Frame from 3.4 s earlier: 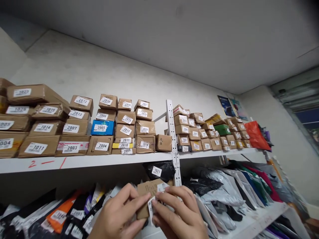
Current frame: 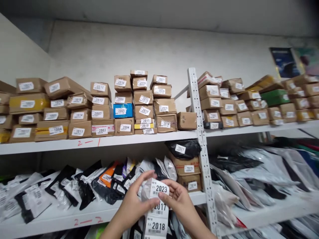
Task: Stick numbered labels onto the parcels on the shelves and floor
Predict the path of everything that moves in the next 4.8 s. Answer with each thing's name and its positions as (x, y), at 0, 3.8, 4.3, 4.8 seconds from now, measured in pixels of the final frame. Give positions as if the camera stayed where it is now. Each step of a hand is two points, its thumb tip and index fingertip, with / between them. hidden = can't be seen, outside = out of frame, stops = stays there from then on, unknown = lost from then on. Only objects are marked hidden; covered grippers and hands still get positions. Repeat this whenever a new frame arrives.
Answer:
strip of numbered labels: (158, 214) hidden hidden (157, 181)
white label 2023: (160, 189) (189, 121) stops
white label 2017: (159, 208) hidden hidden (158, 177)
white label 2018: (157, 226) hidden hidden (157, 184)
left hand: (156, 192)/(156, 177) (148, 178)/(153, 178) (146, 182)/(154, 178) (147, 183)/(154, 178)

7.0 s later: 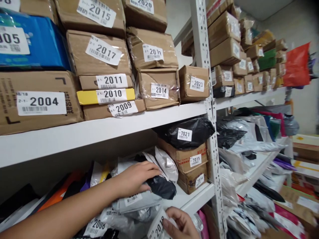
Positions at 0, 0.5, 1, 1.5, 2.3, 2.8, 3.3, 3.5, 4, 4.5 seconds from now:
strip of numbered labels: hidden (161, 203) (161, 204) (164, 202) (172, 205) (177, 211) (165, 210) (165, 207) (163, 204) (175, 200)
small black plastic mailer: (160, 185) (151, 174) hidden hidden (160, 191) (162, 188) (156, 186) (154, 185) (153, 185) (157, 193)
thin white plastic mailer: (152, 161) (152, 161) (152, 161) (152, 161) (152, 161) (153, 160) (153, 158) (156, 163) (157, 164) (158, 171)
left hand: (149, 189)/(158, 175) (156, 176)/(157, 185) (162, 177)/(162, 180) (160, 176)/(161, 176) (164, 182)/(162, 179) (157, 175)/(160, 175) (161, 169)/(162, 178) (159, 174)/(159, 179) (156, 175)/(158, 179) (155, 174)/(165, 177)

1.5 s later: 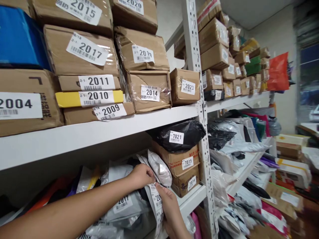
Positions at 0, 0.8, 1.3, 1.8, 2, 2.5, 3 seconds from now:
strip of numbered labels: (156, 207) (164, 211) (168, 217) (156, 217) (156, 213) (154, 210) (166, 205)
small black plastic mailer: hidden (152, 196) (154, 193) (148, 191) (146, 191) (144, 191) (148, 199)
thin white plastic mailer: (144, 161) (144, 161) (145, 162) (145, 162) (148, 167) (149, 168) (149, 176)
left hand: (152, 180)/(154, 180) (157, 186)/(154, 183) (150, 179)/(153, 178) (153, 173)/(155, 182) (151, 178)/(152, 183) (148, 180)/(151, 183) (147, 178)/(157, 181)
right hand: (156, 183)/(155, 194) (166, 202)/(168, 219) (168, 205)/(167, 209) (160, 203)/(162, 208) (160, 202)/(162, 206) (158, 202)/(160, 207) (166, 189)/(169, 193)

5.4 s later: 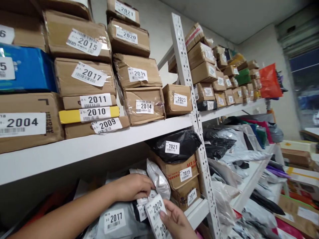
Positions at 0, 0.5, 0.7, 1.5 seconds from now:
strip of numbered labels: (159, 219) (159, 215) (160, 217) (167, 226)
left hand: (150, 195)/(147, 199) (153, 186)/(148, 191) (149, 189)/(149, 192) (152, 194)/(146, 193)
right hand: (160, 211)/(155, 205) (155, 193)/(152, 204) (155, 192)/(155, 207) (156, 198)/(154, 196)

